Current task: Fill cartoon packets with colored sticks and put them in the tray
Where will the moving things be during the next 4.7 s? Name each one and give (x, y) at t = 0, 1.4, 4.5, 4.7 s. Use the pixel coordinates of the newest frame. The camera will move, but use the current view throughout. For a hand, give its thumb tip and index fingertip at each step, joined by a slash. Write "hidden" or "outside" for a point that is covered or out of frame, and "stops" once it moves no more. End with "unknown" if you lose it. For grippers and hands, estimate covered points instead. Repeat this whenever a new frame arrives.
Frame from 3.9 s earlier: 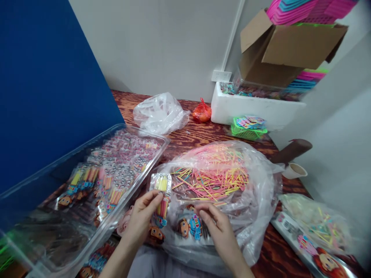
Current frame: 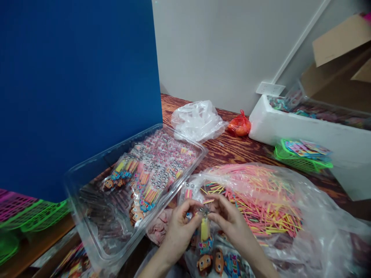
cartoon packet with pink and orange sticks: (189, 195) (191, 226) hidden hidden
cartoon packet with yellow sticks: (205, 236) outside (135, 181) (135, 181)
left hand: (200, 214)/(202, 207) (194, 217)/(191, 218) (150, 260)/(150, 240) unknown
right hand: (209, 213)/(207, 206) (236, 258)/(239, 274) (266, 259)/(257, 264) (262, 245)/(256, 250)

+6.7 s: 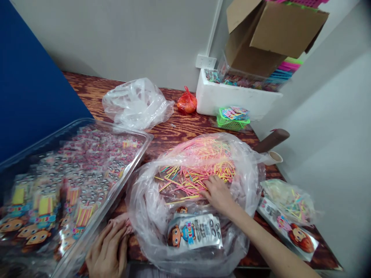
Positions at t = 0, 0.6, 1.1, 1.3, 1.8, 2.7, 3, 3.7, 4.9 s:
cartoon packet with pink and yellow sticks: hidden hidden hidden hidden hidden (189, 219) (189, 219) (183, 216) (171, 219)
bunch of pink and yellow sticks: hidden hidden hidden hidden (209, 179) (209, 185) (212, 186) (208, 194) (197, 198)
left hand: (126, 237)/(128, 225) (126, 238)/(128, 226) (143, 247)/(149, 231) (188, 189)/(185, 177) (195, 181)/(196, 174) (194, 221)/(195, 227) (194, 220)/(195, 223) (182, 208)/(184, 206) (176, 206)/(177, 200)
right hand: (205, 188)/(206, 188) (210, 182)/(207, 184) (211, 182)/(213, 187) (205, 190)/(210, 196) (206, 185)/(204, 186) (207, 185)/(204, 188) (209, 185)/(205, 187) (206, 192)/(200, 191) (194, 200)/(190, 200)

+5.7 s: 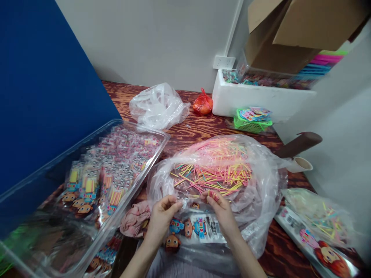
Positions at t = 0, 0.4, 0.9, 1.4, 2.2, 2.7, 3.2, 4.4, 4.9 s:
cartoon packet with pink and yellow sticks: (179, 220) (186, 222) (184, 222) (174, 214) (162, 186) stops
bunch of pink and yellow sticks: (209, 195) (211, 179) (196, 191) (178, 205) (159, 179) (159, 180) (162, 177) stops
left hand: (183, 203)/(181, 205) (190, 202)/(193, 207) (189, 202)/(191, 207) (180, 197)/(183, 194) (165, 177)/(163, 179) (164, 185)/(149, 172) (163, 187)/(149, 175) (205, 175)/(208, 170) (214, 209)/(218, 203)
right hand: (208, 196)/(205, 195) (212, 175)/(208, 174) (195, 186)/(191, 188) (183, 199)/(180, 204) (211, 181)/(205, 181) (207, 180)/(205, 179) (213, 181)/(212, 185) (215, 188)/(214, 188) (215, 190)/(211, 191)

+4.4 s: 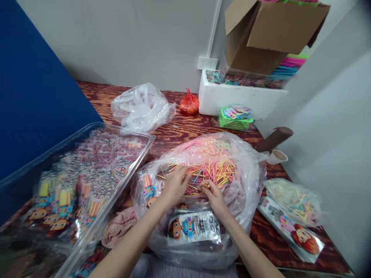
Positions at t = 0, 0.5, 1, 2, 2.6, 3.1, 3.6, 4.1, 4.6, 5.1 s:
cartoon packet with orange and yellow sticks: hidden hidden hidden (191, 227) (189, 226) (181, 226) (178, 217) (180, 218) (173, 213) (163, 219)
bunch of orange and yellow sticks: (205, 185) (205, 187) (206, 190) (205, 192) hidden hidden (226, 173) (204, 178) (177, 202) (164, 214)
left hand: (190, 175)/(193, 169) (200, 208)/(204, 201) (196, 218)/(199, 217) (193, 215)/(195, 223) (190, 215)/(195, 217) (184, 211)/(190, 212) (180, 201)/(186, 202) (182, 202)/(187, 204) (175, 199)/(179, 198) (173, 219)/(174, 207)
right hand: (202, 187)/(200, 187) (201, 188)/(198, 189) (203, 190)/(196, 190) (203, 192)/(197, 192) (211, 184)/(207, 181) (210, 181)/(205, 180) (221, 173)/(222, 175) (203, 174)/(197, 178) (188, 190)/(184, 188) (170, 209)/(162, 211)

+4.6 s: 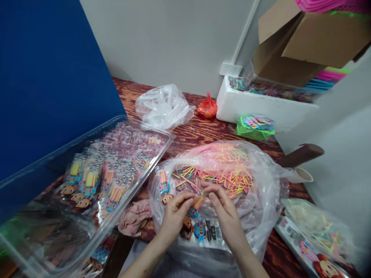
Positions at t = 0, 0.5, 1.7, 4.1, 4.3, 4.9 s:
cartoon packet with pink and yellow sticks: (165, 185) (165, 185) (166, 187) (90, 182) stops
cartoon packet with orange and yellow sticks: (194, 212) (185, 217) (167, 202) (101, 182) stops
bunch of orange and yellow sticks: (199, 202) (186, 211) (165, 194) (103, 175) stops
left hand: (192, 199)/(196, 199) (191, 218)/(191, 207) (170, 198)/(167, 185) (99, 185)/(88, 179) (112, 217)/(119, 201) (200, 232)/(206, 217)
right hand: (210, 193)/(204, 190) (191, 208)/(183, 208) (172, 194)/(174, 193) (207, 221)/(203, 221) (222, 216)/(218, 214) (216, 224)/(211, 218)

